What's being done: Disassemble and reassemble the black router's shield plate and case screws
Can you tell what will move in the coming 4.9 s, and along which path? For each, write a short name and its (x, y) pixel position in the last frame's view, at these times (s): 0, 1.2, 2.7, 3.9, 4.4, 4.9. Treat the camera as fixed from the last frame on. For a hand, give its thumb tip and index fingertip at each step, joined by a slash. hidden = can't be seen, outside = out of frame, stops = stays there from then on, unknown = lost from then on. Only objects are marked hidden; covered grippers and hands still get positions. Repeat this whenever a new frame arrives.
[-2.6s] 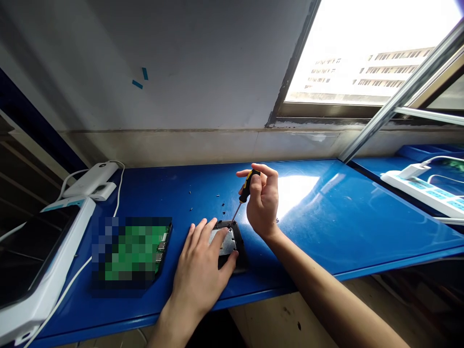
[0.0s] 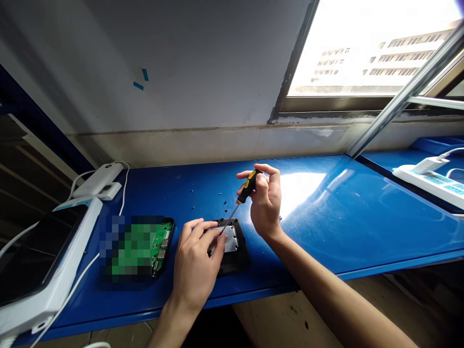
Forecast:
black and yellow screwdriver: (244, 194) (242, 195) (246, 192) (238, 198) (235, 199) (231, 197)
left hand: (221, 234)/(224, 232) (220, 234)/(225, 231) (228, 242)/(224, 231) (226, 246)/(217, 227) (234, 261)/(213, 220) (235, 261)/(214, 221)
right hand: (259, 174)/(256, 171) (258, 174)/(254, 170) (246, 180)/(250, 164) (244, 190)/(243, 173) (242, 190)/(237, 175) (230, 189)/(233, 173)

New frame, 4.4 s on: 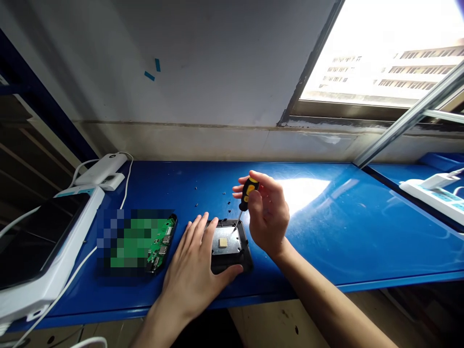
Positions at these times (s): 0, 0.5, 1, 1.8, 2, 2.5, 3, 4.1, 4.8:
right hand: (251, 193)/(249, 177) (239, 190)/(244, 174) (242, 188)/(244, 172) (250, 189)/(249, 177) (248, 187)/(247, 172) (249, 186)/(249, 175) (252, 186)/(247, 171) (242, 186)/(242, 173) (232, 190)/(243, 175)

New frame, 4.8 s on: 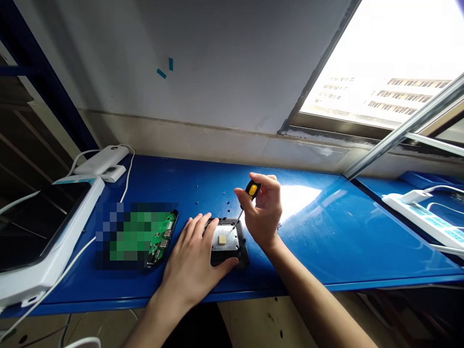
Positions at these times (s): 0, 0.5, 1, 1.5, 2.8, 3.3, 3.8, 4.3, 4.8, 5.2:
black and yellow screwdriver: (245, 202) (250, 202) (250, 203) (246, 200) (248, 202) (254, 190) (254, 190) (261, 192) (257, 197) (255, 200)
left hand: (230, 257)/(217, 220) (232, 256)/(217, 220) (232, 256)/(217, 220) (231, 256)/(217, 221) (231, 256)/(217, 222) (230, 255)/(216, 221) (235, 267)/(230, 229) (229, 254)/(225, 230) (225, 253)/(228, 240) (225, 253)/(231, 241)
right hand: (238, 189)/(249, 175) (247, 187)/(256, 180) (244, 187)/(251, 179) (251, 187)/(246, 174) (251, 190)/(250, 175) (255, 181)/(264, 168) (254, 181)/(263, 170) (266, 177)/(271, 168) (259, 181)/(264, 171) (255, 184)/(260, 173)

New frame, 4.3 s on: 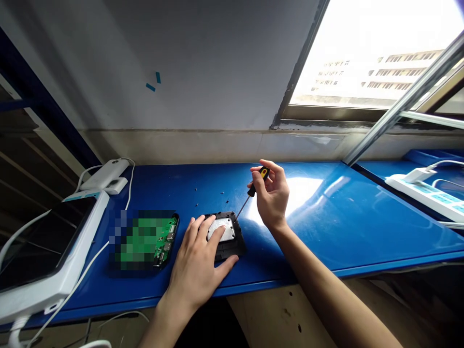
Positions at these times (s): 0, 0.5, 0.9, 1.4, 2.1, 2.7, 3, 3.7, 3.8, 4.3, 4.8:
black and yellow screwdriver: (253, 189) (249, 194) (247, 197) (245, 199) (245, 199) (243, 202) (241, 200) (239, 200) (240, 200) (241, 201) (243, 203)
left hand: (230, 251)/(225, 229) (226, 251)/(228, 238) (226, 251)/(231, 239) (227, 251)/(231, 239) (226, 248)/(221, 225) (229, 249)/(213, 216) stops
right hand: (256, 174)/(260, 164) (249, 178)/(253, 168) (246, 181)/(249, 170) (243, 184)/(246, 172) (240, 194)/(239, 175) (232, 195)/(239, 178) (251, 188)/(241, 173) (243, 189)/(239, 177) stops

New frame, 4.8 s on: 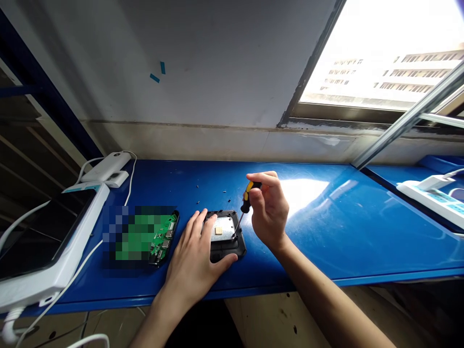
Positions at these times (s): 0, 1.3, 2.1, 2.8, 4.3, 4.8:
left hand: (230, 250)/(215, 217) (230, 251)/(215, 218) (230, 251)/(214, 217) (230, 252)/(215, 217) (231, 252)/(218, 220) (226, 236)/(234, 236)
right hand: (249, 188)/(247, 178) (260, 186)/(248, 176) (245, 198)/(248, 187) (248, 193)/(251, 185) (250, 178)/(256, 174) (251, 185)/(254, 179)

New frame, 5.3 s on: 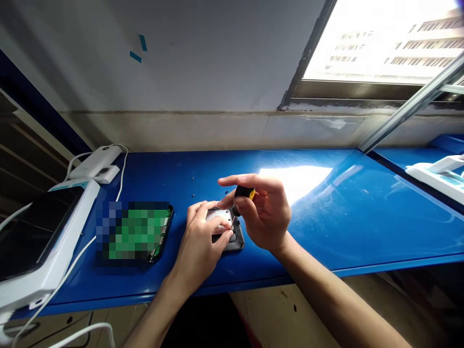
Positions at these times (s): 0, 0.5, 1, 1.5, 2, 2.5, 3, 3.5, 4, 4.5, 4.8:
black and yellow screwdriver: (239, 203) (243, 198) stops
left hand: (227, 229)/(232, 230) (226, 226)/(230, 228) (227, 227)/(230, 227) (227, 227)/(231, 226) (228, 226)/(231, 227) (228, 227)/(231, 227) (228, 228)/(232, 228) (228, 227)/(233, 228) (228, 227)/(234, 225) (216, 232)/(220, 227) (225, 239)/(229, 232)
right hand: (236, 200)/(241, 183) (242, 185)/(246, 173) (246, 181)/(248, 170) (249, 178)/(252, 168) (247, 180)/(251, 169) (247, 180)/(250, 170) (245, 183)/(249, 171) (245, 185)/(250, 171) (244, 186)/(248, 171) stops

